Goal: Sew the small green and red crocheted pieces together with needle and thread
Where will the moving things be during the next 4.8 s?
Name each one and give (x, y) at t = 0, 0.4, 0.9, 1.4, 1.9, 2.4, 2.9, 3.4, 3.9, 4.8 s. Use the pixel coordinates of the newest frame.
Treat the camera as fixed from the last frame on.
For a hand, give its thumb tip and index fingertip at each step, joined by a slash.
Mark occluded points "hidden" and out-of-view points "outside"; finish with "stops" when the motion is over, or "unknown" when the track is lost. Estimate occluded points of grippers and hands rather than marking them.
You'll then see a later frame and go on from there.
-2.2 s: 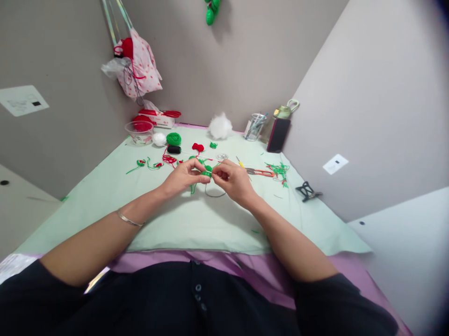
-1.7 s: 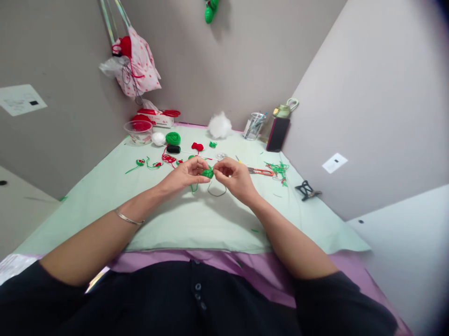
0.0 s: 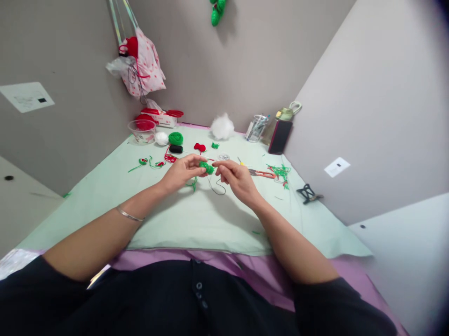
left hand: (209, 170)/(207, 164) (208, 168)/(208, 162) (209, 166)/(206, 161) (208, 167)/(203, 164) (211, 171)/(204, 165) (210, 168)/(206, 162) (207, 165)/(205, 161) (212, 174)/(208, 166) (214, 180)/(212, 174) (212, 174)/(211, 174)
right hand: (219, 167)/(213, 168) (219, 168)/(218, 168) (215, 174)/(214, 176) (212, 174)/(213, 176) (209, 174)/(214, 176) (209, 175)/(210, 173) (210, 176)/(208, 173) (212, 172)/(216, 171) (215, 170)/(217, 173) (213, 177)/(213, 179)

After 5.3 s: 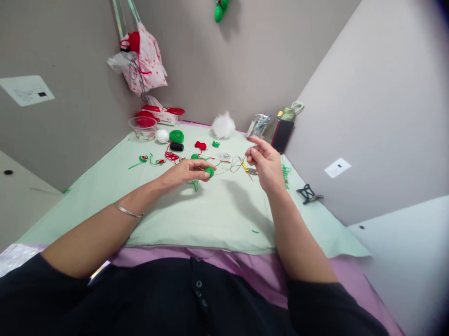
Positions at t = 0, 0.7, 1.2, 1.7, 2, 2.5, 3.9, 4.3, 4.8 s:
needle with black thread: (246, 154) (218, 167) (218, 169) (218, 171) (219, 172) (217, 171) (273, 141) (217, 169) (217, 171)
right hand: (249, 146)/(246, 140) (223, 169)/(219, 172) (222, 171)/(218, 176) (221, 173)/(218, 174) (221, 173)/(220, 175) (220, 172)/(218, 173) (278, 140)/(275, 145) (221, 171)/(217, 175) (220, 172)/(217, 176)

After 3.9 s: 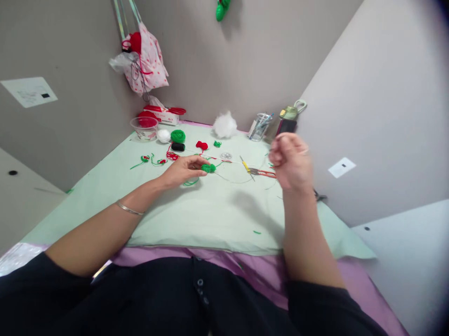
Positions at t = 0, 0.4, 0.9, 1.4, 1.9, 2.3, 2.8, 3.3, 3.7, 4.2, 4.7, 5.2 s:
needle with black thread: (275, 141) (218, 169) (218, 171) (218, 169) (219, 168) (220, 170) (214, 172) (212, 175) (224, 166) (319, 142) (213, 169) (217, 170)
left hand: (209, 176)/(209, 167) (211, 175)/(212, 164) (213, 176)/(214, 166) (217, 177)/(214, 164) (214, 172)/(213, 163) (217, 175)/(216, 166) (219, 178)/(215, 171) (219, 182)/(215, 177) (215, 180)/(212, 175) (203, 169)/(200, 161) (210, 173)/(209, 162) (211, 175)/(210, 165)
right hand: (280, 139)/(277, 145) (222, 172)/(218, 175) (222, 172)/(218, 176) (217, 170)/(218, 173) (222, 171)/(218, 171) (218, 170)/(222, 172) (216, 174)/(214, 178) (215, 175)/(212, 177) (232, 158)/(233, 163) (321, 128)/(319, 144) (221, 170)/(216, 172) (221, 171)/(216, 174)

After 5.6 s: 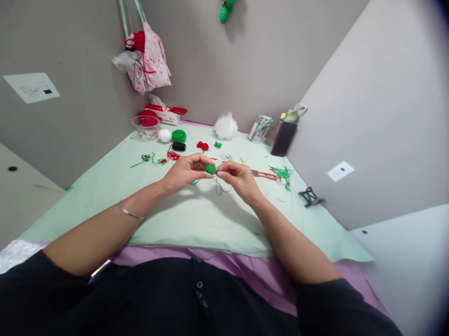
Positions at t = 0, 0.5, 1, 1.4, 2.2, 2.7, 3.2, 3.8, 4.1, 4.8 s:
needle with black thread: (216, 173) (216, 172) (212, 174) (264, 149) (227, 190) stops
orange thread snips: (265, 175) (265, 175) (265, 175) (265, 175) (257, 172) (265, 167) (227, 177) (235, 173) (235, 170) (239, 164)
left hand: (215, 178)/(213, 167) (216, 176)/(211, 167) (214, 181)/(213, 177) (207, 176)/(207, 171) (204, 167)/(204, 161) (208, 168)/(207, 160) (215, 168)/(213, 167) (213, 177)/(215, 170) (214, 178)/(214, 172) (212, 175)/(217, 164)
right hand: (216, 172)/(219, 175) (216, 174)/(218, 172) (214, 175)/(211, 177) (270, 142)/(267, 150) (259, 168)/(252, 165) (265, 171)/(263, 169) (213, 175)/(213, 178) (218, 170)/(220, 174) (218, 169)/(219, 173) (232, 161)/(225, 166)

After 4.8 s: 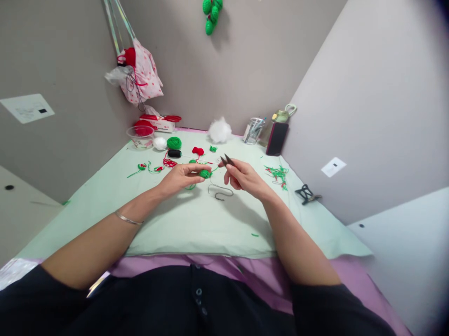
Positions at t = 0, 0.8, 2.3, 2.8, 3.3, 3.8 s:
green crocheted ball cluster: (204, 174) (210, 180) (200, 168) stops
needle with black thread: (222, 193) (222, 193) (215, 195) (212, 198) (223, 170) (268, 141)
orange thread snips: (231, 168) (222, 180) (253, 178) stops
left hand: (207, 180)/(211, 169) (211, 188)/(219, 172) (182, 170)/(184, 164) (199, 181)/(199, 184) (185, 161)/(187, 165) (184, 164)/(183, 168)
right hand: (225, 165)/(220, 170) (217, 175)/(218, 190) (221, 198)/(220, 199) (216, 201)/(216, 204) (226, 173)/(227, 172) (262, 144)/(264, 144)

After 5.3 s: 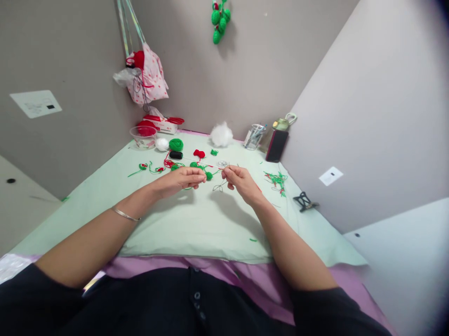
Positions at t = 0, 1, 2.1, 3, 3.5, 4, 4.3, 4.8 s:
needle with black thread: (222, 172) (213, 180) (209, 180) (209, 182) (218, 174) (211, 181) (209, 182) (212, 179)
left hand: (207, 178)/(203, 183) (209, 182)/(207, 183) (205, 168)/(203, 175) (209, 175)/(201, 175) (209, 181)/(207, 185) (210, 182)/(210, 185) (210, 182)/(203, 183) (206, 171)/(195, 170)
right hand: (222, 169)/(222, 179) (215, 174)/(214, 185) (211, 181)/(211, 190) (210, 180)/(212, 190) (220, 172)/(219, 182) (211, 180)/(212, 189) (211, 180)/(212, 190) (214, 178)/(215, 188)

